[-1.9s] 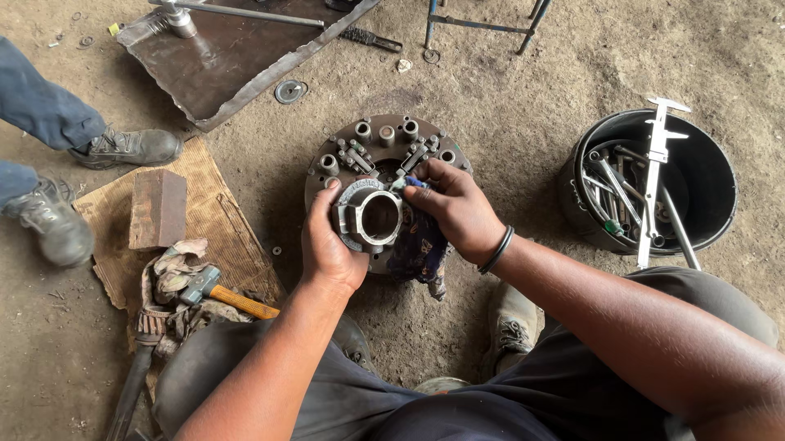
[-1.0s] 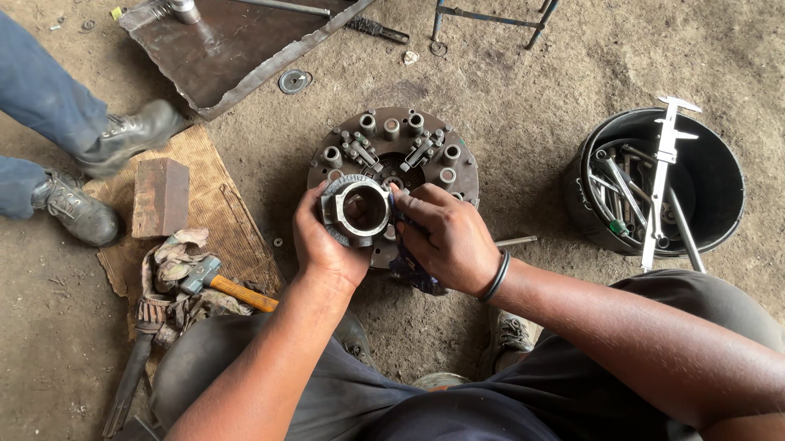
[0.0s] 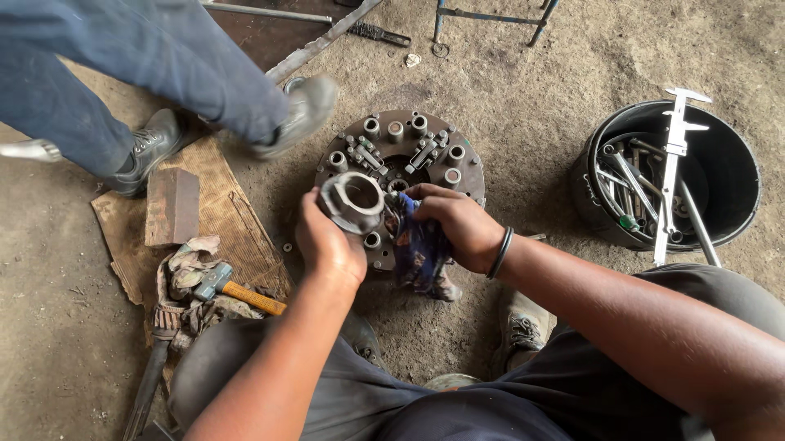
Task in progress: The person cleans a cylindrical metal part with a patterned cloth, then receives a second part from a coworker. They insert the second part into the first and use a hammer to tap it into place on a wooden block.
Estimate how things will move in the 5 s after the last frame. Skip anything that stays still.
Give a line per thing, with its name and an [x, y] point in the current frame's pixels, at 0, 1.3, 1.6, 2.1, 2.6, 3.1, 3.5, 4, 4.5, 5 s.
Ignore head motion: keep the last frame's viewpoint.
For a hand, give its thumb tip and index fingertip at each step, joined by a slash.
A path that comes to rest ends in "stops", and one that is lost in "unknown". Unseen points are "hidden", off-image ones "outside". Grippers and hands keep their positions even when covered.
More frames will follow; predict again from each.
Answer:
cylindrical metal bearing sleeve: [353, 201] [455, 165] [452, 159] [469, 147] [456, 159] [449, 197] [439, 228] [444, 237] hidden hidden
blue patterned cloth: [420, 245] [411, 244] [400, 235] [388, 237] [386, 245] [373, 183] [406, 231] [415, 215] [423, 209] [418, 220]
left hand: [311, 193]/[335, 178] [401, 234]/[400, 218] [378, 225]/[394, 214] [348, 225]/[364, 202] [337, 251]/[367, 224] [367, 220]/[391, 203] [392, 230]/[388, 212] [415, 235]/[423, 226] [430, 240]/[425, 202] [413, 214]/[404, 191]
right hand: [418, 209]/[398, 198] [474, 188]/[439, 134] [468, 160]/[444, 136] [503, 117]/[456, 133] [486, 129]/[434, 147] [464, 152]/[432, 175] [446, 176]/[421, 195] [445, 192]/[417, 210] [440, 204]/[415, 216] [432, 194]/[413, 190]

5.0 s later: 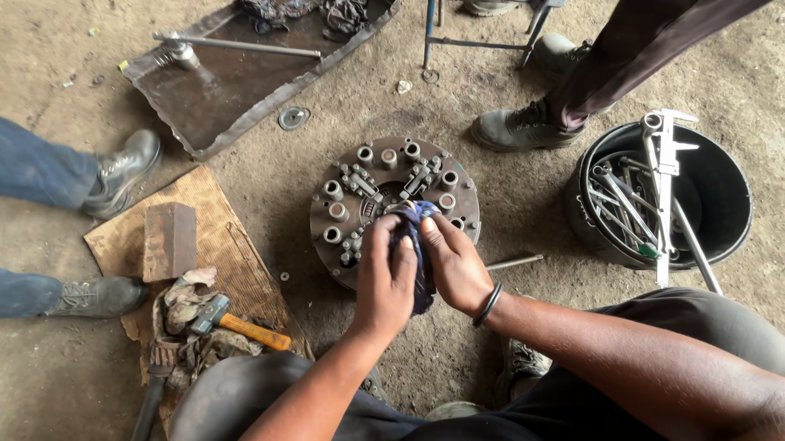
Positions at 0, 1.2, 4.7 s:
blue patterned cloth: [413, 245] [402, 257] hidden
left hand: [408, 239]/[399, 218] [328, 205]/[373, 199] [616, 159]/[605, 117]
right hand: [426, 219]/[408, 215] [433, 192]/[401, 213] [615, 105]/[569, 111]

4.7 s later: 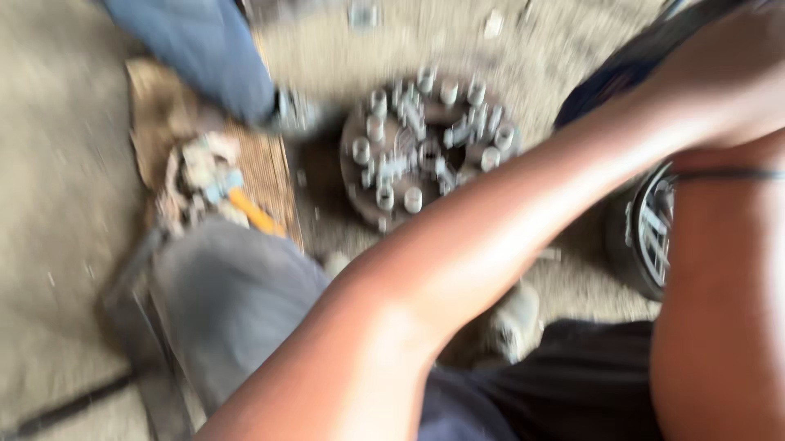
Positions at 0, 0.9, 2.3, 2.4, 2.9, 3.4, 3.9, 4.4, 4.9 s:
blue patterned cloth: hidden [485, 128] [484, 171] [478, 162] [456, 131] [521, 122] [524, 117] [505, 136] [506, 148]
left hand: outside [468, 141]/[474, 135] [495, 130]/[502, 141] [483, 122]/[490, 142] [468, 96]/[467, 100] [501, 151]/[513, 101] [510, 129]/[519, 87] [517, 211]/[536, 186] [450, 235]/[481, 239]
right hand: outside/[752, 67] [488, 142]/[469, 138] [509, 130]/[482, 139] [492, 138]/[465, 151] [447, 166]/[488, 109] [506, 132]/[507, 112] [512, 124]/[512, 104] [498, 138]/[504, 118] [499, 150]/[505, 129]

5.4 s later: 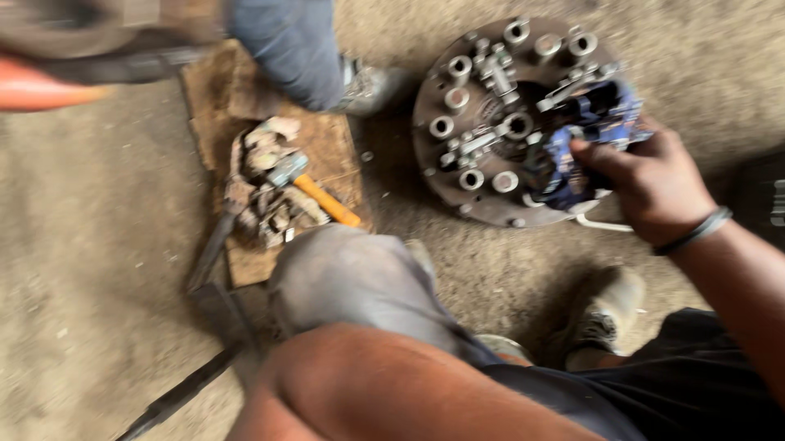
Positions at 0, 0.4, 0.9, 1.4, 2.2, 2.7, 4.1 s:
blue patterned cloth: [589, 145] [627, 76] [604, 118] [626, 113] [672, 97] [567, 153] [576, 179]
cylindrical metal bearing sleeve: [104, 31] [104, 31] [350, 31] [499, 131] [533, 162] [529, 155] [546, 138]
left hand: [402, 217]/[457, 232] [473, 74]/[556, 118] outside [466, 77]/[508, 85] [506, 111]/[531, 127] [514, 116]/[526, 133] [502, 86]/[537, 108]
right hand: [582, 145]/[578, 129] [609, 119]/[585, 100] [623, 107]/[599, 93] [587, 188]/[642, 62] [718, 76]/[672, 56] [545, 175]/[555, 133] [631, 105]/[562, 105]

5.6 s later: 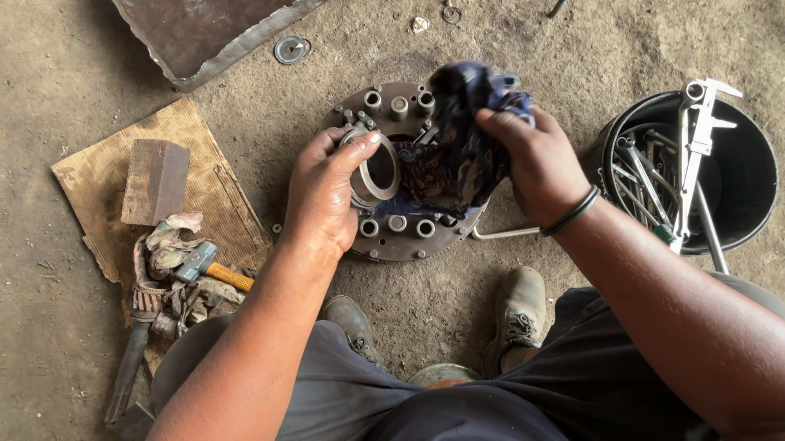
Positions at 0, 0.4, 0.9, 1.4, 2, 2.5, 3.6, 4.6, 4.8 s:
blue patterned cloth: [464, 137] [439, 134] [402, 222] [424, 232] [449, 158] [404, 187] [429, 150] [416, 177] [429, 166]
cylindrical metal bearing sleeve: [370, 168] [373, 169] [388, 180] [389, 166] [363, 164] [381, 181] [331, 155] [392, 194] [389, 190]
left hand: [369, 138]/[366, 132] [353, 119]/[368, 129] [400, 149]/[395, 144] [378, 139]/[391, 135] [335, 119]/[352, 122] [375, 135]/[392, 147] [306, 115]/[326, 120] [380, 151]/[401, 153] [374, 148]/[391, 151]
right hand: [491, 113]/[482, 108] [468, 158]/[476, 113] [405, 235]/[395, 199] [431, 198]/[400, 189] [463, 131]/[462, 101] [431, 209]/[405, 179] [446, 165]/[430, 148] [420, 192]/[428, 174] [432, 163]/[441, 162]

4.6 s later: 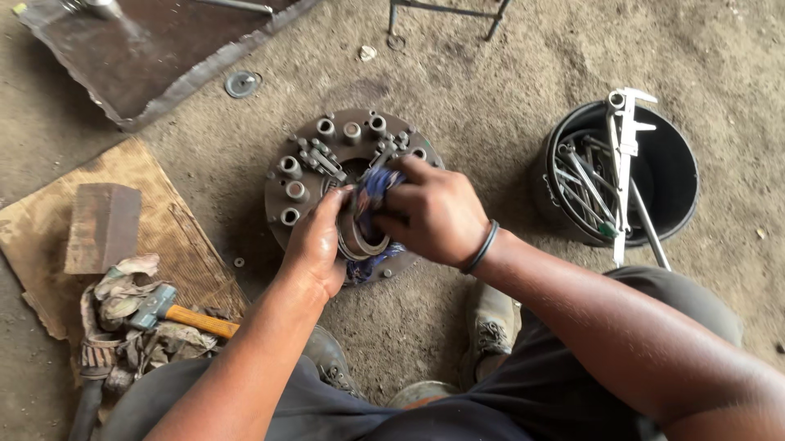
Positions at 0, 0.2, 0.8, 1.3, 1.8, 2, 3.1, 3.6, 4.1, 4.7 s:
blue patterned cloth: [378, 208] [391, 197] [423, 185] [428, 182] [400, 209] [392, 222] [399, 194] [362, 275] [392, 217] [364, 244]
cylindrical metal bearing sleeve: [358, 225] [354, 222] [349, 215] [343, 213] [361, 227] [349, 217] [350, 210] [341, 204] [331, 196] [369, 211]
left hand: [342, 185]/[364, 186] [336, 184]/[354, 184] [314, 175]/[352, 179] [307, 171]/[348, 173] [334, 185]/[364, 182] [319, 181]/[347, 174] [320, 175]/[356, 170] [309, 174]/[341, 165] [297, 168]/[333, 157] [340, 186]/[358, 179]
right hand: [383, 222]/[389, 205] [393, 193]/[403, 192] [433, 156]/[437, 174] [440, 163]/[460, 180] [395, 202]/[416, 206] [383, 206]/[391, 223] [403, 187]/[416, 198] [357, 252]/[370, 278] [402, 190]/[405, 226] [360, 239]/[391, 248]

